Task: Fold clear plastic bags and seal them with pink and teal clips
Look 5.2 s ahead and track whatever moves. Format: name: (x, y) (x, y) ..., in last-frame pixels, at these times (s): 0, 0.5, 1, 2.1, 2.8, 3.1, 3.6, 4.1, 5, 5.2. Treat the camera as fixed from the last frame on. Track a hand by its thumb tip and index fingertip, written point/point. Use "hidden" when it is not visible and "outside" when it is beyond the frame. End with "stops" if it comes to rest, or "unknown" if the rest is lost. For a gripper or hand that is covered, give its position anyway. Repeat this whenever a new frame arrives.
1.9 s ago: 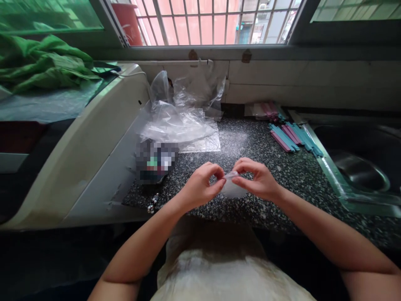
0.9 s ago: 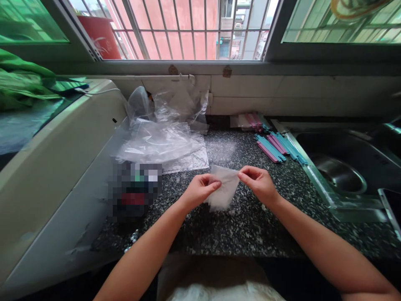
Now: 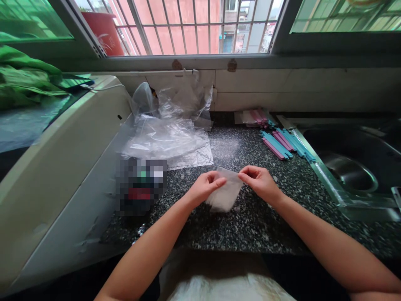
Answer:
small folded translucent plastic bag: (224, 191) (217, 181) (215, 178) (217, 184) (219, 190) (218, 197) (218, 197) (218, 199) stops
pink sealing clip: (273, 150) (273, 150) (273, 150) (271, 146) (249, 156) (226, 178) stops
left hand: (227, 179)/(225, 183) (216, 169)/(215, 172) (213, 168)/(212, 171) (216, 170)/(215, 176) (222, 177)/(221, 178) (223, 178)/(221, 181) (224, 182)/(224, 180) (214, 167)/(218, 181) stops
right hand: (237, 175)/(240, 179) (224, 194)/(229, 199) (230, 188)/(230, 191) (268, 148)/(272, 148) (253, 161)/(256, 162) (235, 182)/(235, 182) (236, 183)/(235, 181) (232, 186)/(235, 183) stops

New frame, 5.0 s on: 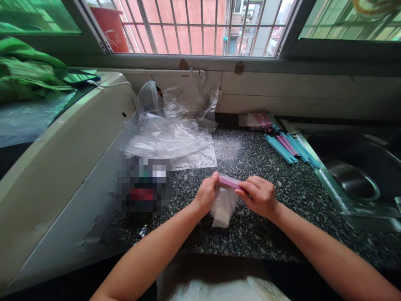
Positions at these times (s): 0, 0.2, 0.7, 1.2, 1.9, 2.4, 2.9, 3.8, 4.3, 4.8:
small folded translucent plastic bag: (224, 204) (224, 204) (225, 204) (225, 201) (221, 194) (217, 192) (217, 193) (221, 191) (226, 193) (224, 191)
pink sealing clip: (233, 183) (233, 182) (233, 183) (235, 183) (247, 182) (254, 181) (254, 185) (252, 183) (253, 177) (250, 182)
left hand: (221, 171)/(221, 186) (220, 171)/(221, 186) (219, 171)/(221, 185) (220, 170)/(223, 183) (211, 165)/(213, 175) (205, 163)/(205, 172) (208, 163)/(210, 175) (223, 173)/(220, 174) (229, 181)/(225, 180) (226, 176)/(226, 178)
right hand: (238, 189)/(238, 188) (238, 190)/(238, 187) (238, 189)/(239, 187) (239, 187)/(241, 184) (254, 182)/(254, 182) (256, 180)/(259, 179) (246, 184)/(245, 182) (246, 182)/(247, 182) (248, 177)/(249, 177) (244, 183)/(244, 183)

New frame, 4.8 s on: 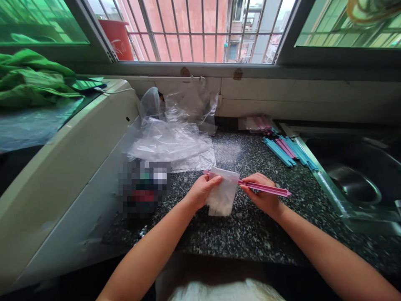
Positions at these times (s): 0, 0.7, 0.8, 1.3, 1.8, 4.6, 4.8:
small folded translucent plastic bag: (222, 192) (222, 191) (223, 192) (226, 194) (227, 195) (233, 192) (233, 194)
pink sealing clip: (244, 183) (240, 181) (236, 181) (228, 179) (226, 182) (233, 177) (234, 179)
left hand: (224, 178)/(224, 180) (225, 177)/(222, 180) (225, 178)/(222, 181) (227, 180)/(226, 181) (230, 184)/(227, 184) unknown
right hand: (242, 185)/(242, 185) (244, 184)/(244, 184) (244, 184)/(244, 184) (247, 184)/(243, 180) (242, 183)/(241, 178) (246, 176)/(248, 177) (247, 177)/(248, 179)

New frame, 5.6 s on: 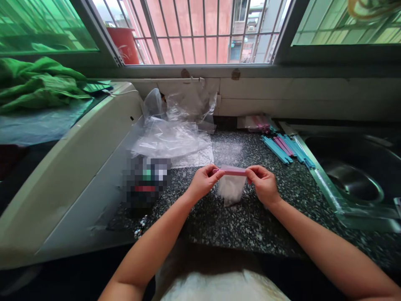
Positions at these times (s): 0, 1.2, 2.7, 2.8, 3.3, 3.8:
small folded translucent plastic bag: (231, 186) (227, 181) (226, 180) (231, 170) (251, 119) (252, 119)
pink sealing clip: (232, 171) (230, 170) (235, 167) (239, 159) (262, 117) (261, 118)
left hand: (226, 171)/(219, 177) (227, 182)/(223, 179) (229, 161)/(224, 164) (235, 154)/(229, 157) (245, 124)/(240, 114) (246, 136)/(244, 131)
right hand: (245, 170)/(247, 172) (241, 176)/(242, 176) (240, 173)/(242, 172) (245, 165)/(247, 165) (263, 123)/(266, 125) (259, 123)/(266, 125)

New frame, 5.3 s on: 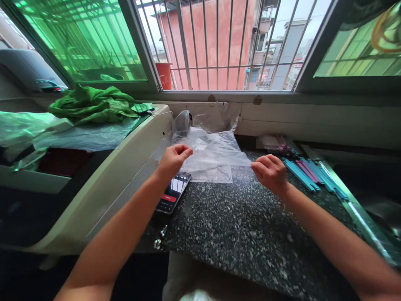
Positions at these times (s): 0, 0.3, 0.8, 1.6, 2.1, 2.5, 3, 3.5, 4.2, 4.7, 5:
large clear zip bag: (216, 155) (242, 188) (244, 218) (253, 197) (254, 195) (242, 223) (244, 221) (244, 222) (243, 219) (250, 225) (254, 237)
left hand: (193, 150)/(190, 154) (218, 198)/(214, 204) (211, 199)/(217, 216) (222, 179)/(220, 183) (208, 210)/(213, 209) (202, 256)/(208, 258) (223, 258)/(222, 237) (211, 252)/(214, 244) (276, 299)/(267, 258) (216, 224)/(215, 214) (215, 225)/(216, 215)
right hand: (252, 164)/(252, 167) (291, 209)/(286, 211) (278, 186)/(277, 192) (295, 182)/(295, 185) (321, 216)/(322, 219) (303, 263)/(293, 263) (266, 187)/(264, 186) (266, 190)/(267, 191) (273, 193)/(274, 195) (254, 184)/(254, 184) (230, 184)/(231, 185)

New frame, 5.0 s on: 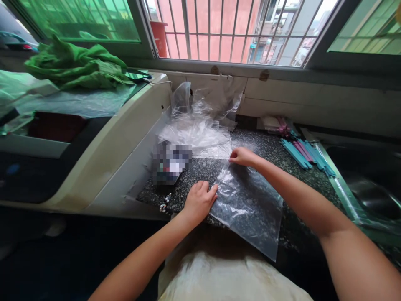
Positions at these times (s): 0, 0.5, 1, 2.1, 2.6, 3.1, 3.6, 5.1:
large clear zip bag: (248, 206) (256, 195) (255, 202) (247, 209) (247, 207) (249, 208) (244, 207) (235, 209)
left hand: (215, 194)/(216, 186) (223, 165)/(220, 171) (244, 157)/(238, 163) (240, 163)/(234, 166) (240, 165)/(233, 168) (234, 167)/(233, 167) (233, 169)/(233, 172) (235, 169)/(236, 172)
right hand: (229, 160)/(230, 161) (273, 152)/(273, 155) (260, 163)/(256, 157) (245, 171)/(248, 177) (245, 170)/(247, 174) (247, 171)/(247, 175) (250, 170)/(251, 174) (249, 165)/(250, 168)

